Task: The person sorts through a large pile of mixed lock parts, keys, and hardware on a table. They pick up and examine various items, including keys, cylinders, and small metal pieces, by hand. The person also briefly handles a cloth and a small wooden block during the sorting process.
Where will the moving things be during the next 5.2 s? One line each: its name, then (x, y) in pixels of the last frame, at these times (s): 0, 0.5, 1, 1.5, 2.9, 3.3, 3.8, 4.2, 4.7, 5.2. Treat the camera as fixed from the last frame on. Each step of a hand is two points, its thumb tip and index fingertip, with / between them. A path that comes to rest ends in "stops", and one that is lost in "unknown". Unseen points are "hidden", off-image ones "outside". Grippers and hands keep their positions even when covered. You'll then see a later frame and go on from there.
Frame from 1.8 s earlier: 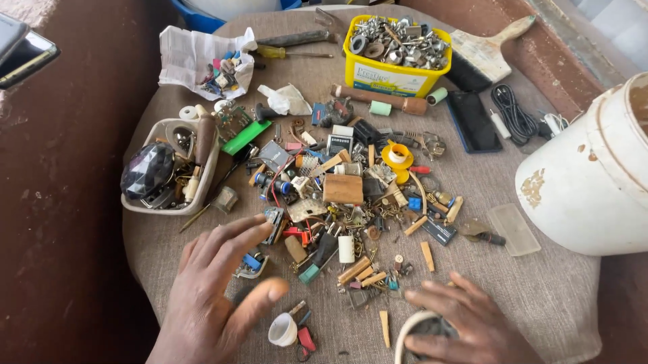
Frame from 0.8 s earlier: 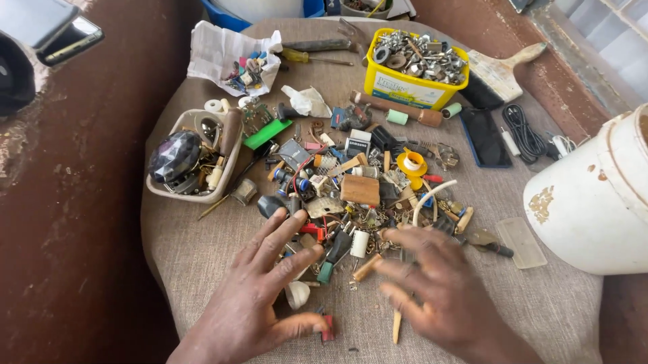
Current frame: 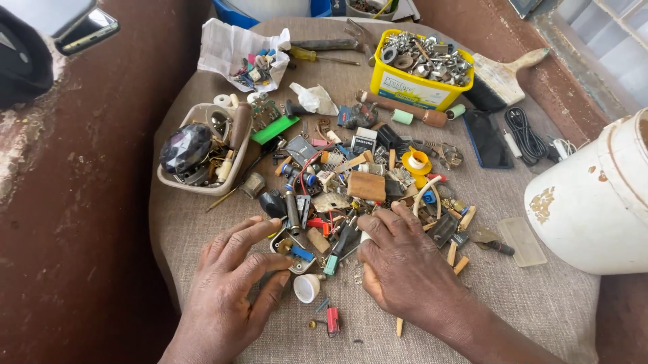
curved white cable piece: (422, 192) (418, 212) stops
black smartphone: (488, 139) (488, 139) (488, 139) (488, 139) (476, 139) (477, 138) (475, 138) (474, 140) (478, 147) (478, 147)
left hand: (288, 275)/(289, 264) (302, 272)/(305, 265) (305, 261)/(321, 249) (315, 197)/(344, 175) (373, 166)/(380, 130) (373, 168)/(383, 139) (373, 170)/(385, 144) (371, 169)/(384, 142) (364, 164)/(380, 141) (384, 222)/(396, 194)
right hand: (364, 266)/(366, 254) (363, 273)/(363, 248) (519, 233)/(522, 232) unknown

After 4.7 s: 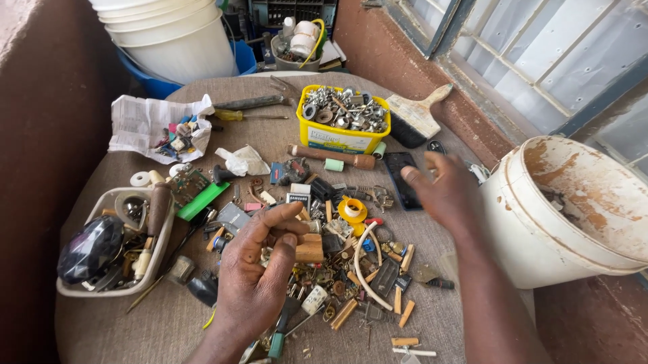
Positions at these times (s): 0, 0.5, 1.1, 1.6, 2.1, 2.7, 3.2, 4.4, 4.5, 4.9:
curved white cable piece: (357, 265) (357, 265) (355, 237) (332, 311) (330, 306) (328, 307) (335, 284) (315, 301) stops
left hand: (288, 236)/(301, 209) (326, 280)/(334, 248) (359, 299)/(370, 276) (317, 295)/(329, 289) (313, 293)/(328, 291) (314, 292)/(329, 289) (321, 265)/(341, 262) outside outside outside/(236, 361)
right hand: (404, 172)/(425, 157) (374, 309)/(370, 279) (364, 304)/(360, 290) (386, 301)/(382, 266) (386, 291)/(375, 265) (424, 296)/(417, 281) (382, 327)/(378, 298) (388, 322)/(378, 306) (386, 330)/(376, 318) (378, 343)/(371, 320)

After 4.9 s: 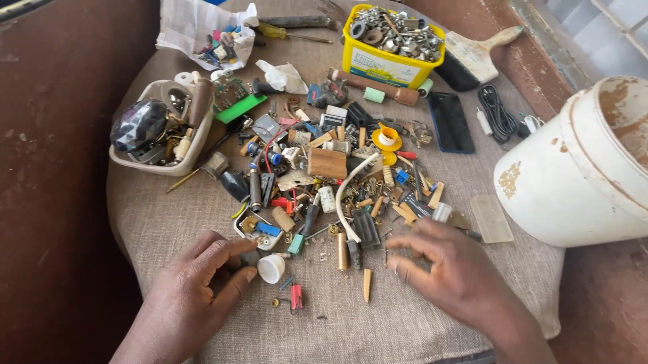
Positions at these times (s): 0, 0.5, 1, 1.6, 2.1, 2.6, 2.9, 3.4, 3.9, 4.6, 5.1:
wooden block: (327, 164) (327, 164) (327, 164) (327, 164) (327, 164) (355, 151) (356, 160) stops
dark round disc: (246, 263) (218, 261) hidden hidden (232, 256) stops
black and blue pipe fitting: hidden hidden (264, 154) (264, 154) (264, 154) (264, 154) (264, 154) (264, 154) (264, 154) (284, 196) (293, 186)
left hand: (254, 273)/(259, 245) (246, 252)/(248, 232) (246, 228)/(244, 206) (251, 218)/(252, 212) (253, 209)/(250, 183) (254, 209)/(252, 184) (256, 210)/(254, 185) (256, 211)/(255, 185) (256, 214)/(260, 194) (240, 208)/(246, 200) (242, 209)/(249, 202)
right hand: (392, 259)/(389, 241) (393, 236)/(387, 232) (341, 244)/(351, 244) (324, 237)/(337, 243) (338, 230)/(350, 239) (349, 219)/(361, 224) (331, 242)/(349, 253) (317, 210)/(338, 220) (302, 194)/(315, 200) (282, 200)/(305, 208) (359, 170)/(350, 171)

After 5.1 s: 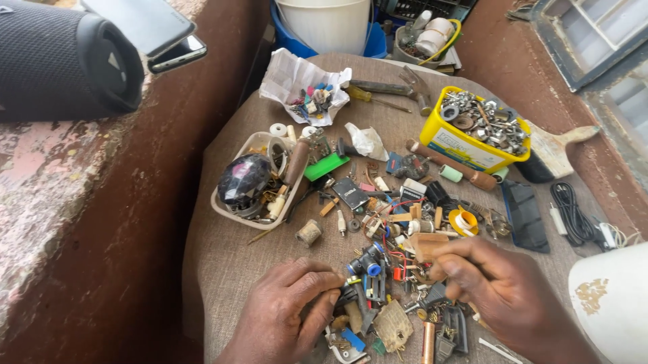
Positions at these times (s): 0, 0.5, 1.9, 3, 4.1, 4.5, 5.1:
wooden block: (429, 246) (429, 246) (429, 246) (441, 247) (381, 266) (366, 231) (370, 229)
left hand: (337, 291)/(343, 283) (349, 231)/(337, 237) (347, 195)/(347, 200) (442, 266)/(456, 229) (391, 273)/(393, 265) (372, 244)/(376, 230) (350, 268)/(362, 248)

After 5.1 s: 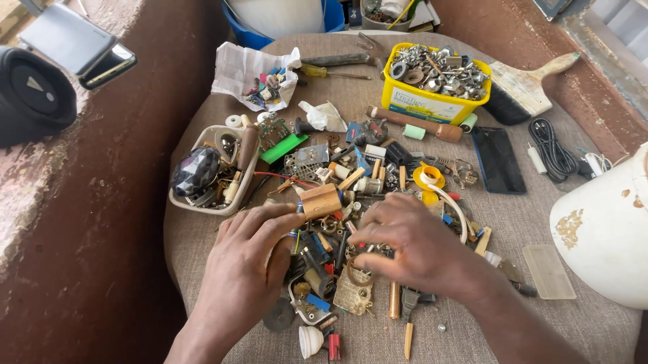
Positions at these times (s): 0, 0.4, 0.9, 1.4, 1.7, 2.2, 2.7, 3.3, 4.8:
white plastic cap: (310, 341) (310, 341) (323, 341) (332, 293) (326, 339) (320, 294) (351, 301) hidden (345, 299)
small red plastic part: (334, 347) (334, 347) (334, 347) (366, 288) stops
dark round disc: (278, 315) (283, 318) (289, 321) (279, 318) (273, 316) (293, 307) (324, 305) hidden hidden
left hand: (292, 239)/(303, 219) (296, 294)/(291, 256) (316, 342)/(300, 260) (324, 292)/(314, 227) (290, 321)/(283, 283) (289, 316)/(300, 288) (326, 319)/(331, 293) (367, 318)/(386, 300) (358, 295)/(359, 282)
right hand: (357, 262)/(352, 242) (382, 225)/(378, 217) outside/(358, 339) (380, 294)/(384, 283) outside/(336, 356) (376, 322)/(372, 302) (394, 316)/(402, 301) (408, 322)/(405, 289) (407, 280)/(415, 283)

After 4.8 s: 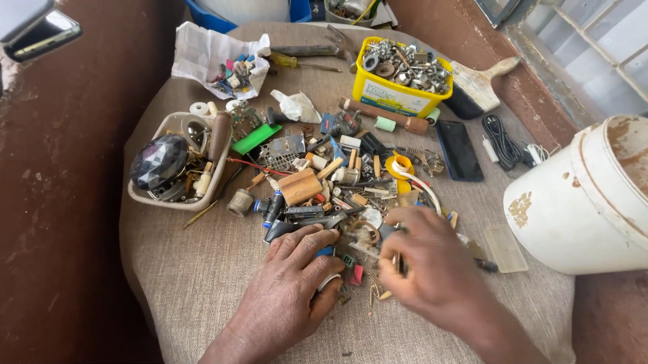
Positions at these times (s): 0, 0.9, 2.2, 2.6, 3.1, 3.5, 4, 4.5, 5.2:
white plastic cap: (328, 282) (329, 278) (343, 300) stops
beige flat plate: hidden (372, 251) hidden (396, 236) stops
left hand: (341, 278)/(341, 264) (355, 286)/(336, 254) (328, 260)/(313, 271) (330, 258)/(313, 270) (329, 256)/(316, 265) (324, 244)/(307, 259) (309, 232)/(304, 244) (317, 243)/(308, 207) (318, 244)/(307, 230)
right hand: (384, 260)/(392, 262) (391, 240)/(379, 240) (362, 246)/(367, 246) (396, 194)/(377, 176) (428, 57)/(410, 59) (418, 28)/(406, 24) (337, 178)/(319, 162) (353, 241)/(335, 230) (372, 216)/(360, 206)

